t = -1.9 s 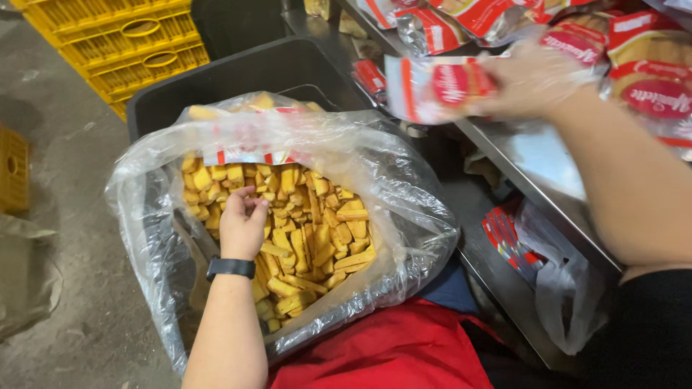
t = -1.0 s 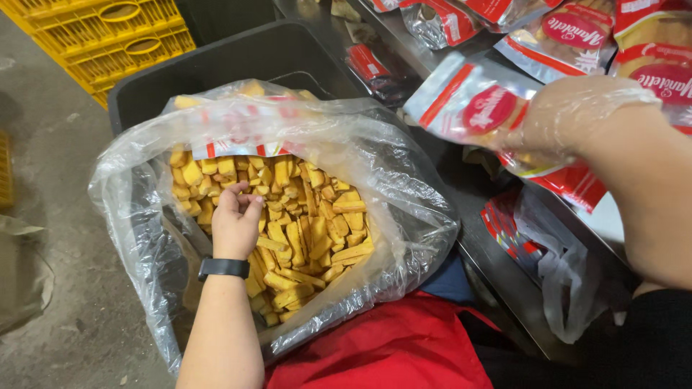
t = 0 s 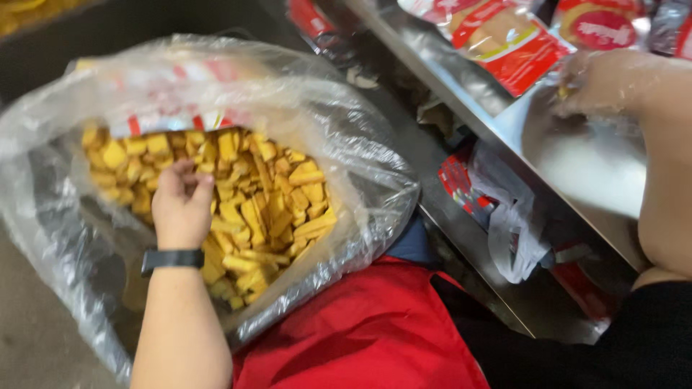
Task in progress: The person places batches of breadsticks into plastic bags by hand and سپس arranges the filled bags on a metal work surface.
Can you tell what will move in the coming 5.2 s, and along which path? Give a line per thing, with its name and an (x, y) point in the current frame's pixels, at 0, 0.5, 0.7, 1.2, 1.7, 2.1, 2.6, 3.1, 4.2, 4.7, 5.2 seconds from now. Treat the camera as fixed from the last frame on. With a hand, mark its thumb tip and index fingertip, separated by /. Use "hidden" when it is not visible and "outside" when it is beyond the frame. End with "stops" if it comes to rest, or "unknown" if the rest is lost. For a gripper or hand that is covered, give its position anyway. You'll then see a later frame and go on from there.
red and clear Manolette plastic bag: (173, 103) (173, 103) (173, 103) (173, 103) (173, 103) (173, 103) (215, 129) (267, 190) (249, 182) (243, 179) (241, 183)
small breadstick piece: (563, 94) (444, 229) hidden hidden hidden hidden hidden hidden hidden hidden hidden
left hand: (210, 178)/(192, 166) (190, 179)/(171, 168) (160, 187)/(140, 180) (176, 192)/(158, 184) (187, 176)/(168, 150) (146, 124)/(138, 116) (236, 137)/(232, 134) (237, 172)/(236, 173) (257, 179)/(258, 182) (251, 176)/(248, 181) (252, 183)/(253, 186)
right hand: (556, 116)/(573, 77) (364, 275)/(335, 243) (328, 315)/(292, 288) (280, 199)/(266, 196) (278, 144)/(248, 106) (278, 146)/(267, 123) (260, 158)/(242, 114) (261, 153)/(275, 153) (244, 168)/(244, 174) (260, 179)/(262, 179) (253, 180)/(266, 181)

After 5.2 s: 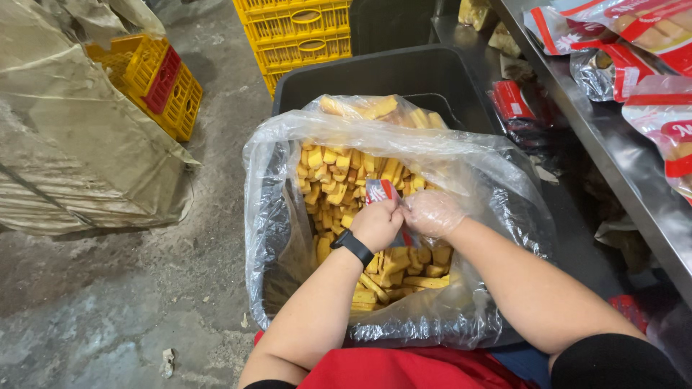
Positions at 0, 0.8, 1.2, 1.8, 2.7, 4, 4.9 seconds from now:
red and clear Manolette plastic bag: (387, 207) (358, 186) (351, 194) (356, 197) (407, 185) (390, 175) (388, 190)
left hand: (399, 211)/(397, 214) (390, 200)/(393, 202) (388, 196)/(388, 201) (405, 214)/(407, 210) (351, 185)/(359, 191) (331, 178)/(329, 178) (318, 176)/(325, 177)
right hand: (400, 209)/(409, 214) (379, 221)/(385, 199) (381, 217)/(392, 199) (390, 208)/(394, 197) (435, 188)/(424, 171) (443, 165)/(436, 171) (440, 167)/(433, 172)

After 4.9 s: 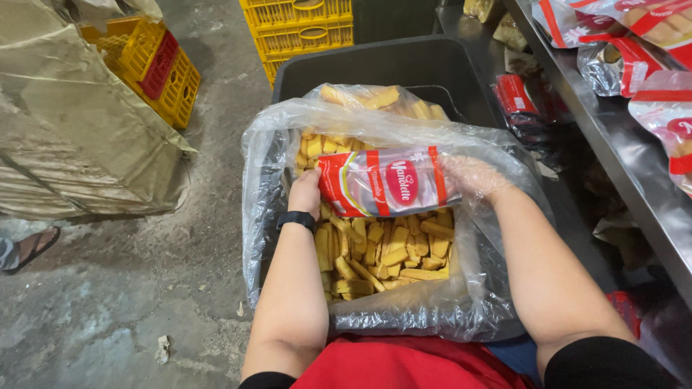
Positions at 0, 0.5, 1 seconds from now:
red and clear Manolette plastic bag: (387, 182) (394, 159) (388, 156)
left hand: (317, 167)/(324, 167) (332, 173)/(332, 180) (319, 162)/(322, 163)
right hand: (441, 158)/(434, 164) (455, 142)/(441, 148) (453, 140)/(436, 149)

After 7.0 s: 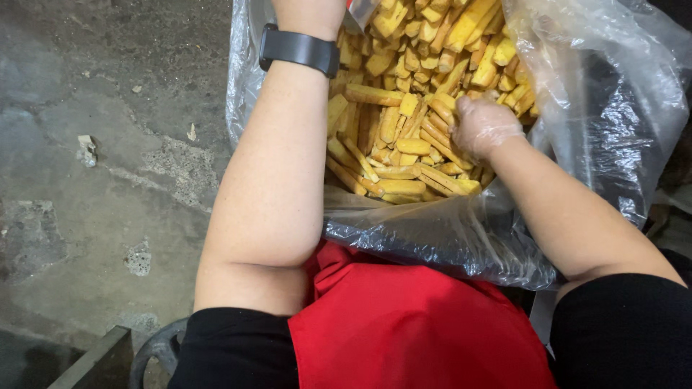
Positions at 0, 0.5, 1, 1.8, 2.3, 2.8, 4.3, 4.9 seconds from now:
right hand: (453, 129)/(466, 111) (426, 134)/(422, 116) (418, 130)/(421, 125) (416, 143)/(412, 128) (429, 152)/(424, 138) (452, 141)/(449, 111) (505, 2)/(493, 5) (505, 9)/(494, 8)

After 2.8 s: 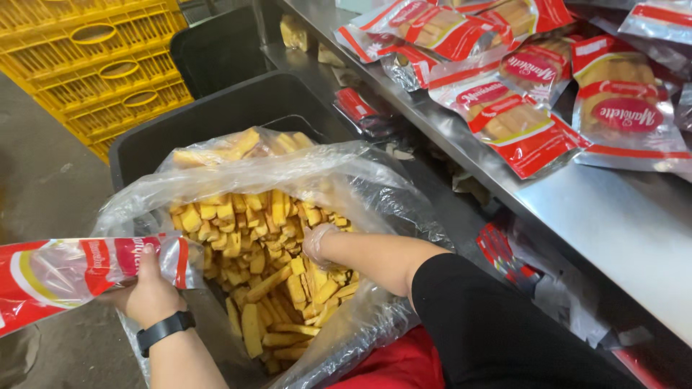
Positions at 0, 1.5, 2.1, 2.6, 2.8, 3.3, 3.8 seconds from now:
red and clear Manolette plastic bag: (92, 270) (122, 276) (128, 270) (120, 263) (126, 263) (111, 242) (105, 232)
bunch of long breadsticks: hidden (246, 231) (253, 232) (247, 220) (244, 219) (227, 231) (225, 238)
left hand: (148, 251)/(94, 269) (117, 274)/(151, 240) (116, 277)/(151, 241) (136, 259)/(159, 236) (135, 259)/(160, 234) (200, 241)/(180, 228) (213, 244)/(189, 227)
right hand: (328, 265)/(314, 250) (268, 201)/(267, 203) (270, 203)/(269, 204) (277, 198)/(272, 194) (275, 198)/(271, 192) (264, 214)/(248, 226) (256, 220)/(240, 227)

